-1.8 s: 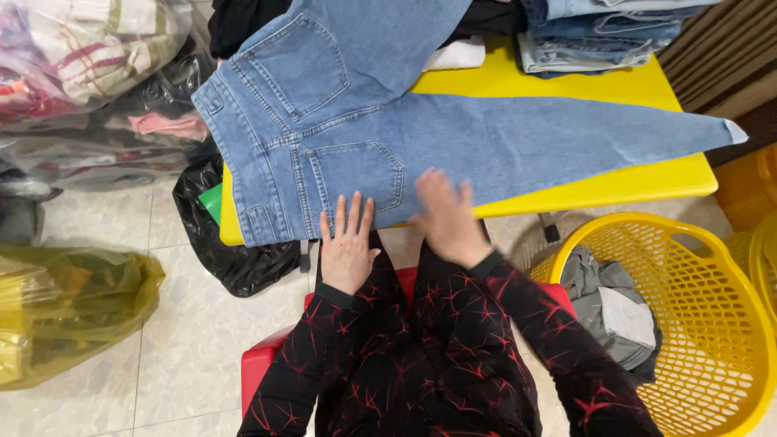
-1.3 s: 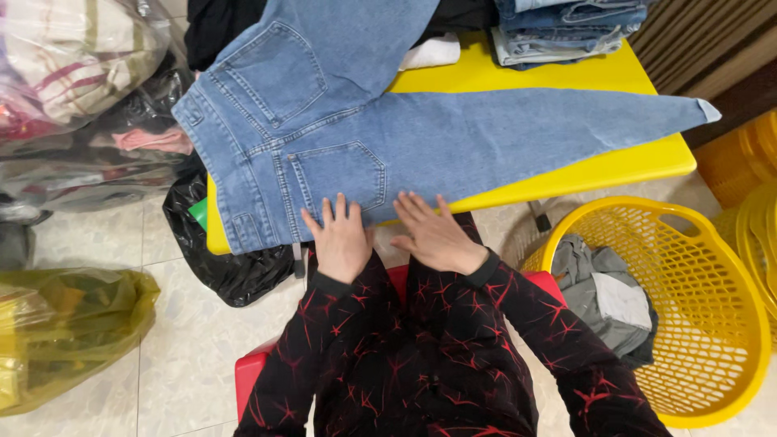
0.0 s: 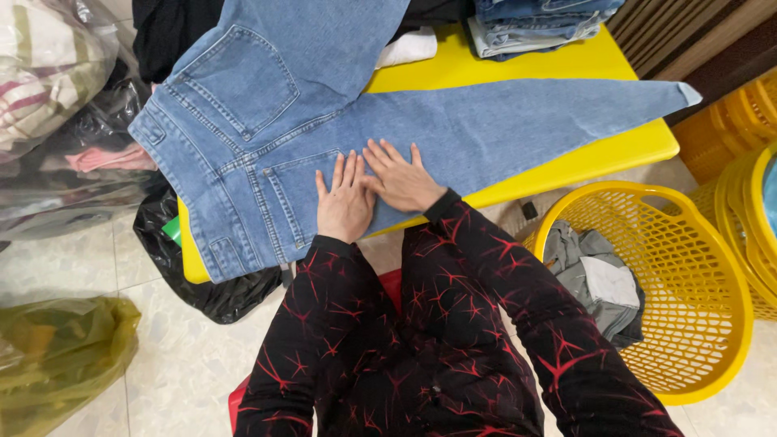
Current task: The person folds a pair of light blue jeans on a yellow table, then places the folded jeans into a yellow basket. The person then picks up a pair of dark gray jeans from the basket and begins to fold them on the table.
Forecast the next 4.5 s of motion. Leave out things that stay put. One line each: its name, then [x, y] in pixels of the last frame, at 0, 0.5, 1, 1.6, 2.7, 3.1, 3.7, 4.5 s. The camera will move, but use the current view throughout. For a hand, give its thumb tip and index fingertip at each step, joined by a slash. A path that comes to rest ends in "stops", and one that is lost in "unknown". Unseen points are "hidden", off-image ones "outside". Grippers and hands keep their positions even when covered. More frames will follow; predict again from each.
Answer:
light blue jeans: [376, 146] [376, 146] [376, 146] [376, 146] [368, 105] [371, 91] [396, 101] [407, 148]
left hand: [370, 188]/[359, 157] [372, 187]/[361, 154] [367, 178]/[358, 155] [372, 134]/[369, 111] [239, 10]/outside [218, 44]/[205, 27] [190, 89]/[183, 67] [287, 260]/[285, 232]
right hand: [364, 181]/[367, 149] [370, 182]/[372, 152] [382, 157]/[376, 129] [430, 123]/[426, 102] outside outside outside [595, 115]/[595, 110]

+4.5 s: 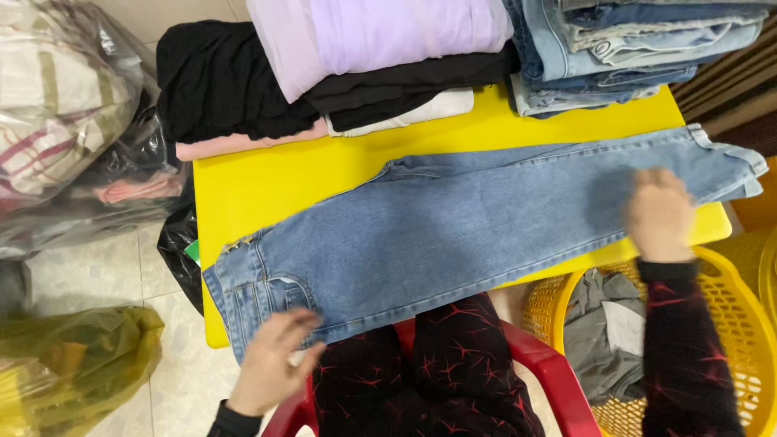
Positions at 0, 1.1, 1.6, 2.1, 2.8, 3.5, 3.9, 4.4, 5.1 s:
light blue jeans: [437, 231] [438, 225] [388, 230] [397, 231] [408, 231] [397, 227] [395, 227] [382, 221] [380, 216]
left hand: [314, 344]/[313, 317] [257, 260]/[223, 255] [160, 265]/[129, 261] [381, 188]/[387, 170] [419, 195]/[426, 172] [420, 193]/[417, 160] [368, 175]/[362, 163] [360, 157]/[352, 156] [398, 168]/[397, 158]
right hand: [638, 194]/[639, 189] [393, 157]/[412, 155] [469, 181]/[485, 176] [663, 177]/[689, 175] [642, 271]/[636, 249] [673, 142]/[687, 123] [572, 248]/[588, 209] [666, 161]/[663, 156] [462, 165]/[463, 157]

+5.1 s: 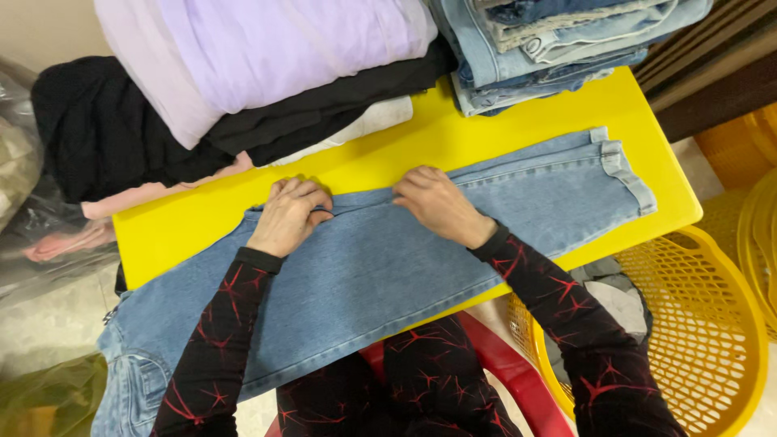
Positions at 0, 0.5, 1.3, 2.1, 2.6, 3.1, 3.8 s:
left hand: [329, 217]/[326, 206] [329, 198]/[322, 200] [322, 205]/[310, 202] [299, 206]/[288, 206] [349, 265]/[327, 221] [337, 260]/[298, 217] [337, 257]/[300, 214]
right hand: [398, 204]/[398, 194] [402, 198]/[404, 191] [384, 199]/[389, 195] [391, 255]/[379, 214] [338, 269]/[334, 221] [359, 271]/[349, 222] [422, 262]/[416, 214]

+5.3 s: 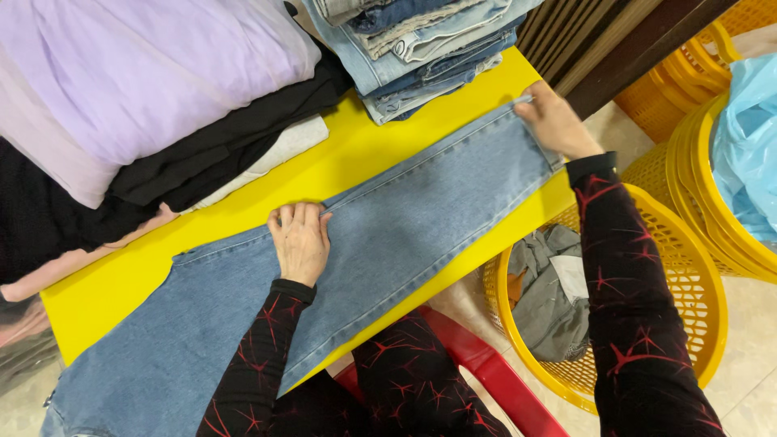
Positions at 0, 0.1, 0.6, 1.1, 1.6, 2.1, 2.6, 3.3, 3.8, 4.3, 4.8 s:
left hand: [330, 214]/[323, 211] [331, 213]/[319, 210] [327, 208]/[310, 206] [327, 205]/[308, 209] [399, 219]/[392, 189] [417, 226]/[393, 186] [415, 226]/[392, 185] [409, 251]/[395, 213] [401, 256]/[374, 222] [381, 289]/[349, 257] [336, 339]/[305, 312]
right hand: [519, 107]/[528, 98] [508, 114]/[522, 103] [496, 118]/[515, 112] [491, 114]/[509, 101] [415, 218]/[405, 178] [426, 203]/[427, 162] [436, 185]/[457, 140] [442, 165]/[465, 130] [399, 191]/[414, 154] [369, 254]/[358, 220] [323, 298]/[297, 273]

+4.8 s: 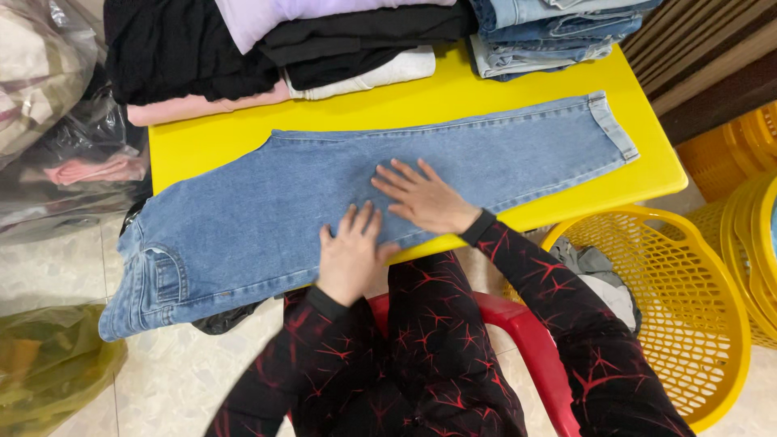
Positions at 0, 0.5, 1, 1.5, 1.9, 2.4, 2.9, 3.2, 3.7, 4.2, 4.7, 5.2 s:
left hand: [395, 246]/[374, 214] [326, 148]/[327, 142] [326, 143]/[320, 139] [336, 141]/[332, 131] [355, 130]/[348, 127] [367, 144]/[367, 126] [373, 142]/[365, 129] [377, 133]/[360, 128] [370, 134]/[344, 126] [327, 129]/[299, 118] [339, 182]/[320, 146] [341, 182]/[317, 144]
right hand: [390, 212]/[374, 181] [387, 199]/[382, 161] [385, 197]/[381, 159] [385, 197]/[381, 158] [385, 197]/[380, 157] [386, 197]/[383, 159] [384, 195]/[382, 153] [384, 195]/[382, 148] [375, 188]/[384, 140] [360, 179]/[364, 141] [354, 183]/[350, 146] [353, 213]/[353, 165]

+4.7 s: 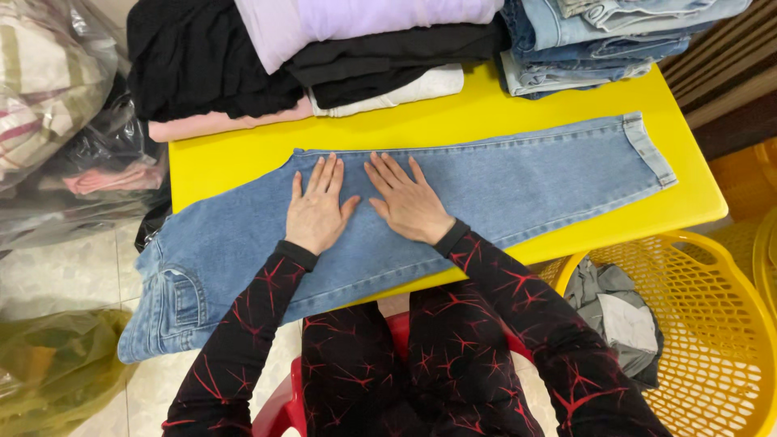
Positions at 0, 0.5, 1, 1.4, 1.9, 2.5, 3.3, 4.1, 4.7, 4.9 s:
light blue jeans: [352, 221] [352, 221] [352, 221] [352, 221] [343, 216] [389, 213] stops
left hand: [358, 201]/[339, 164] [360, 201]/[336, 161] [358, 199]/[334, 160] [355, 198]/[333, 159] [356, 193]/[334, 153] [409, 184]/[387, 147] [382, 246]/[354, 201] [339, 254]/[292, 214] [307, 258]/[256, 225] [305, 260]/[259, 227]
right hand: [374, 203]/[371, 164] [372, 235]/[373, 185] [372, 253]/[373, 200] [475, 225]/[473, 197] [623, 154]/[654, 149] [678, 161]/[715, 151] [416, 232]/[405, 191] [363, 246]/[343, 207] [325, 263]/[309, 215] [325, 283]/[303, 236]

